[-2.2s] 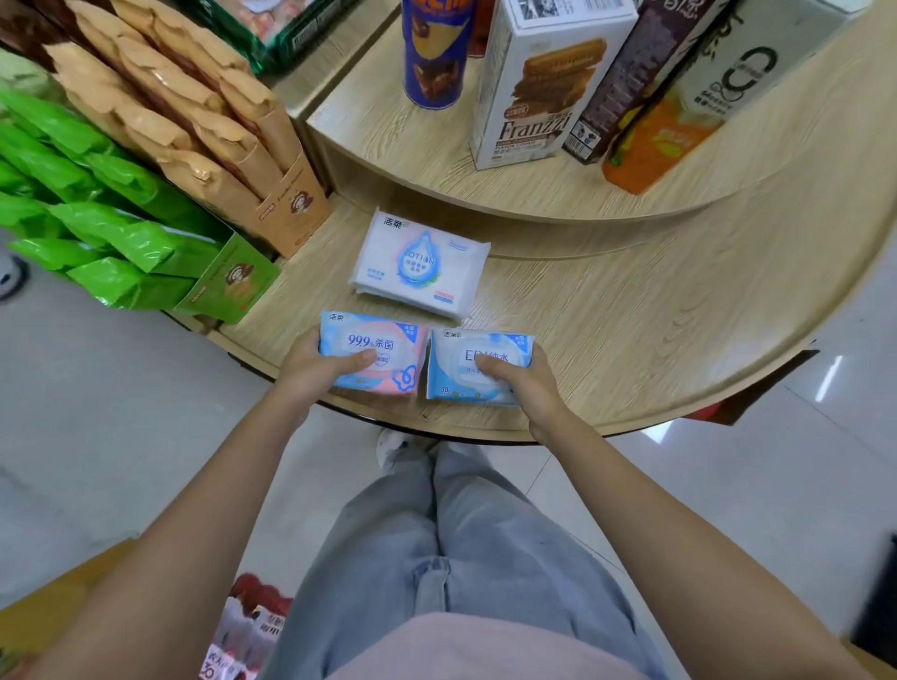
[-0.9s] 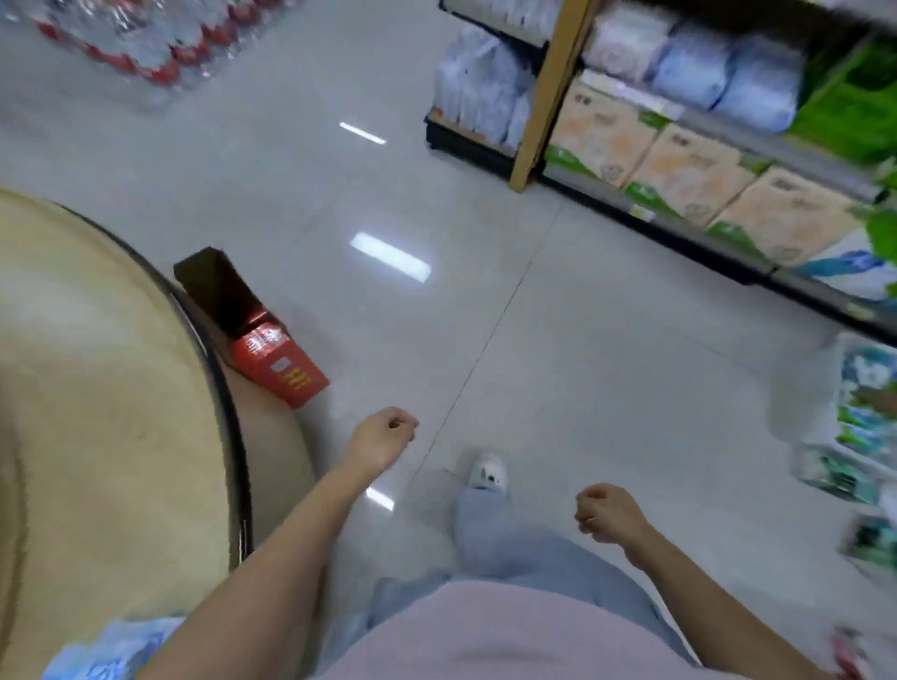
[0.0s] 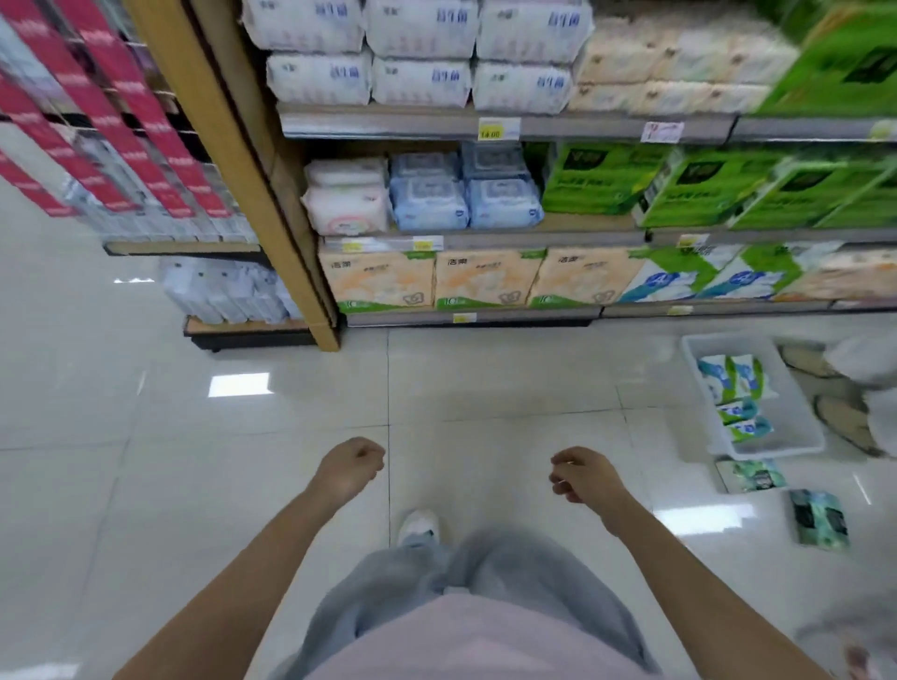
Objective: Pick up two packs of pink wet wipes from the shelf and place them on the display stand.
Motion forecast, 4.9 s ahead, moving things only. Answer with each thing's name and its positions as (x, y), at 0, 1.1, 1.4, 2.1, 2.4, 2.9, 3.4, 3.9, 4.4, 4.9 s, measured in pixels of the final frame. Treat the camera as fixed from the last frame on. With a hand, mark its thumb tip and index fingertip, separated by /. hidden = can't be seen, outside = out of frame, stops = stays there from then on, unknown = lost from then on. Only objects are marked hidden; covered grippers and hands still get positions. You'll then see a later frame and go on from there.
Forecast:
pastel pink and blue wet wipe pouch: hidden outside outside outside outside outside (423, 18) (439, 496) outside hidden
pastel pink and blue wet wipe pouch: hidden hidden hidden outside outside outside (470, 3) (346, 340) outside hidden
left hand: (382, 444)/(387, 446) outside outside outside outside outside (382, 38)/(368, 32) (389, 537)/(392, 550) outside unknown
right hand: (564, 468)/(554, 463) outside outside outside outside outside outside (295, 340)/(280, 349) outside unknown

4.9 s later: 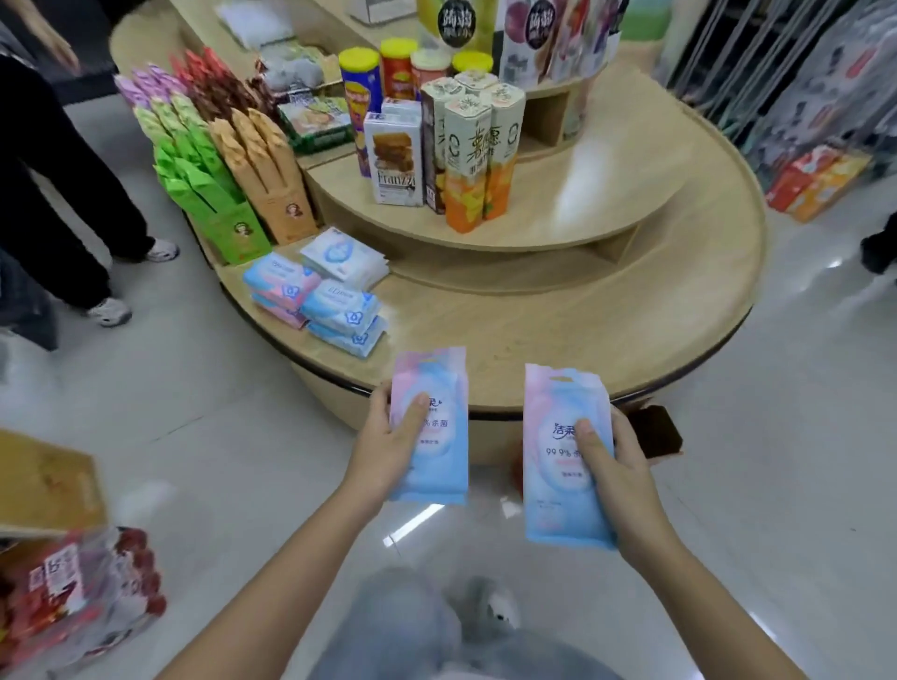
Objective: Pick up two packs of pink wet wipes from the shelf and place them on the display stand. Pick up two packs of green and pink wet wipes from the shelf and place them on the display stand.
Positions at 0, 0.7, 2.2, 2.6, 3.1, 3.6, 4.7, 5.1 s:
pastel pink and blue wet wipe pouch: (429, 425) (422, 306) hidden hidden hidden hidden hidden hidden
pastel pink and blue wet wipe pouch: (569, 456) (462, 310) (431, 308) stops
left hand: (426, 395)/(418, 389) (425, 293)/(411, 291) (437, 332)/(440, 331) (470, 465)/(475, 472) outside outside unknown
right hand: (580, 422)/(578, 406) (471, 292)/(476, 293) (506, 361)/(498, 360) (450, 645)/(441, 634) outside outside unknown

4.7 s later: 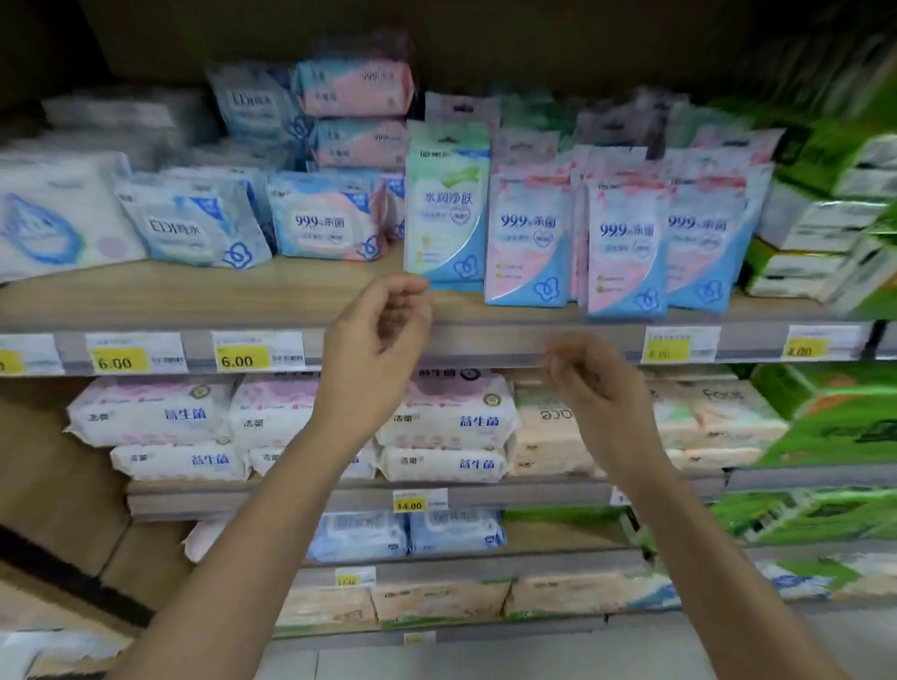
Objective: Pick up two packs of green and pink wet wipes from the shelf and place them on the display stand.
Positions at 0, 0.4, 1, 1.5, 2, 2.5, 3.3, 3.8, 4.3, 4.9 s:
green and blue wet wipe pouch: (447, 205) (447, 208) (355, 185) (304, 218) (239, 272) (153, 650) hidden hidden hidden hidden
pink 99.9% wet wipe pouch: hidden hidden (449, 218) (420, 199) (421, 227) (323, 529) hidden hidden hidden hidden
left hand: (428, 296)/(427, 274) (467, 217)/(406, 203) (363, 181)/(326, 174) (306, 212)/(281, 207) (215, 263)/(216, 263) (115, 628)/(124, 621) unknown
right hand: (552, 357)/(542, 347) (523, 271)/(514, 251) (430, 181)/(488, 159) (409, 190)/(437, 163) (416, 207)/(430, 191) (304, 502)/(299, 487) unknown

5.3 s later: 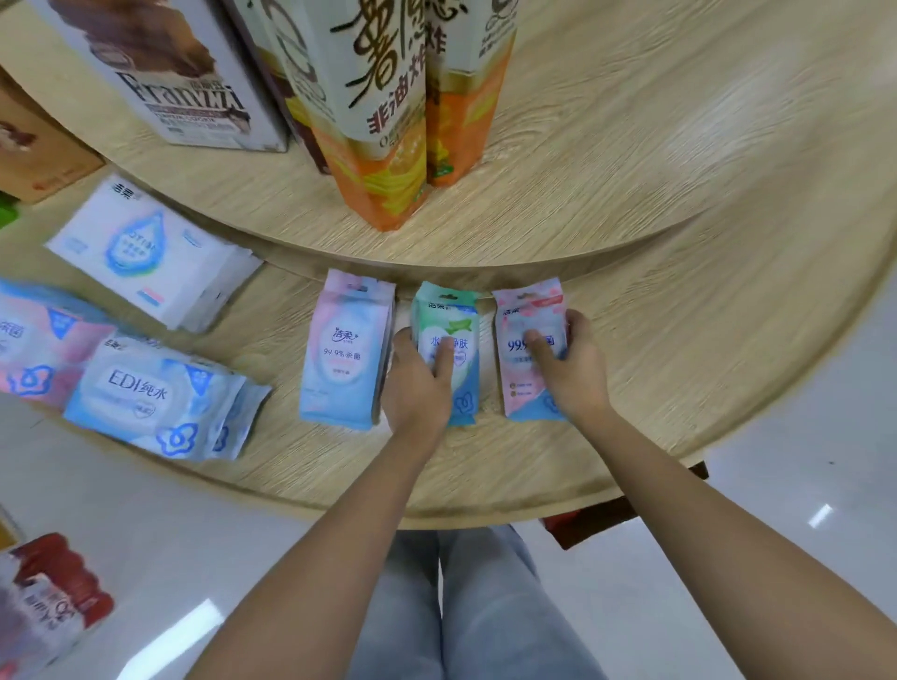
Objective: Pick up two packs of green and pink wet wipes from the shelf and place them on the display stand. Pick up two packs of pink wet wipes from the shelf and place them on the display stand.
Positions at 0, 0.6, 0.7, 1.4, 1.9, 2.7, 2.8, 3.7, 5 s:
left hand: (442, 335)/(413, 339) (440, 340)/(415, 318) (437, 347)/(426, 332) (519, 593)/(528, 610) outside outside outside unknown
right hand: (528, 330)/(549, 321) (570, 327)/(571, 328) (592, 347)/(585, 345) outside outside outside outside unknown

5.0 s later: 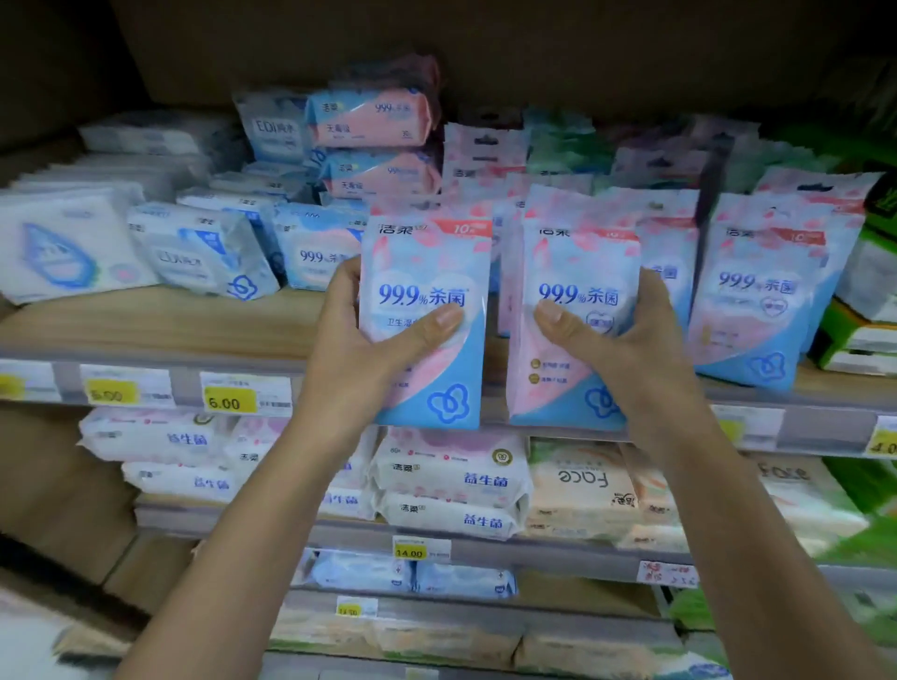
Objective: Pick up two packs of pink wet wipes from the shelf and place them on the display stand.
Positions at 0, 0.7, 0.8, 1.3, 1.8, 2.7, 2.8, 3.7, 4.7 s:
pink 99.9% wet wipe pouch: (425, 315) outside hidden hidden hidden hidden hidden hidden hidden
pink 99.9% wet wipe pouch: (575, 320) outside outside hidden hidden hidden hidden hidden hidden
left hand: (457, 320)/(410, 272) outside unknown
right hand: (542, 311)/(581, 278) outside outside unknown

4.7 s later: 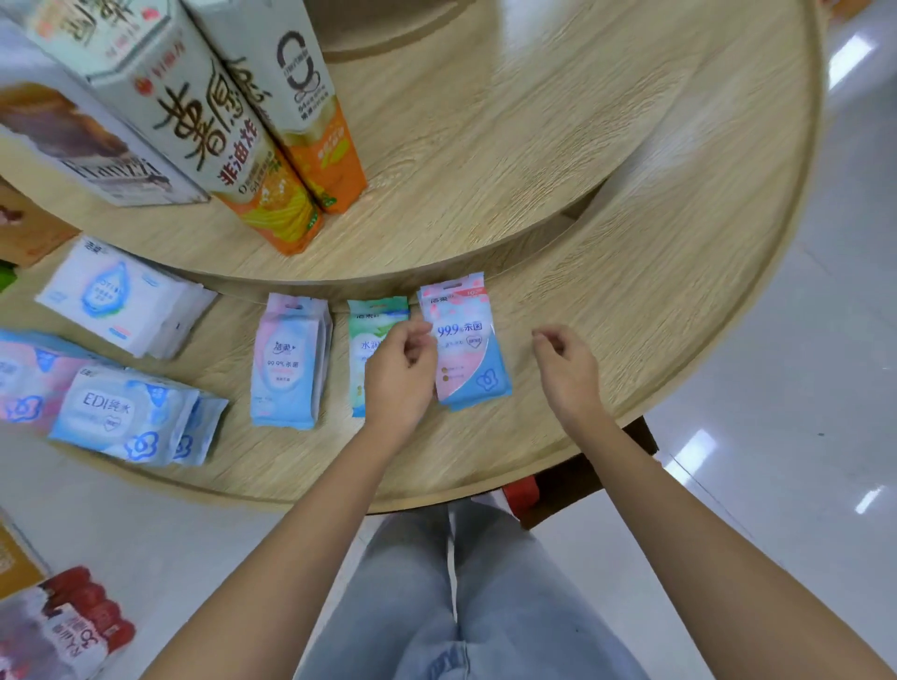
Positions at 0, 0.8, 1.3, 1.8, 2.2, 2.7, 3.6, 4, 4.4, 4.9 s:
left hand: (431, 347)/(438, 333) outside outside outside outside unknown
right hand: (535, 342)/(528, 340) outside outside outside outside unknown

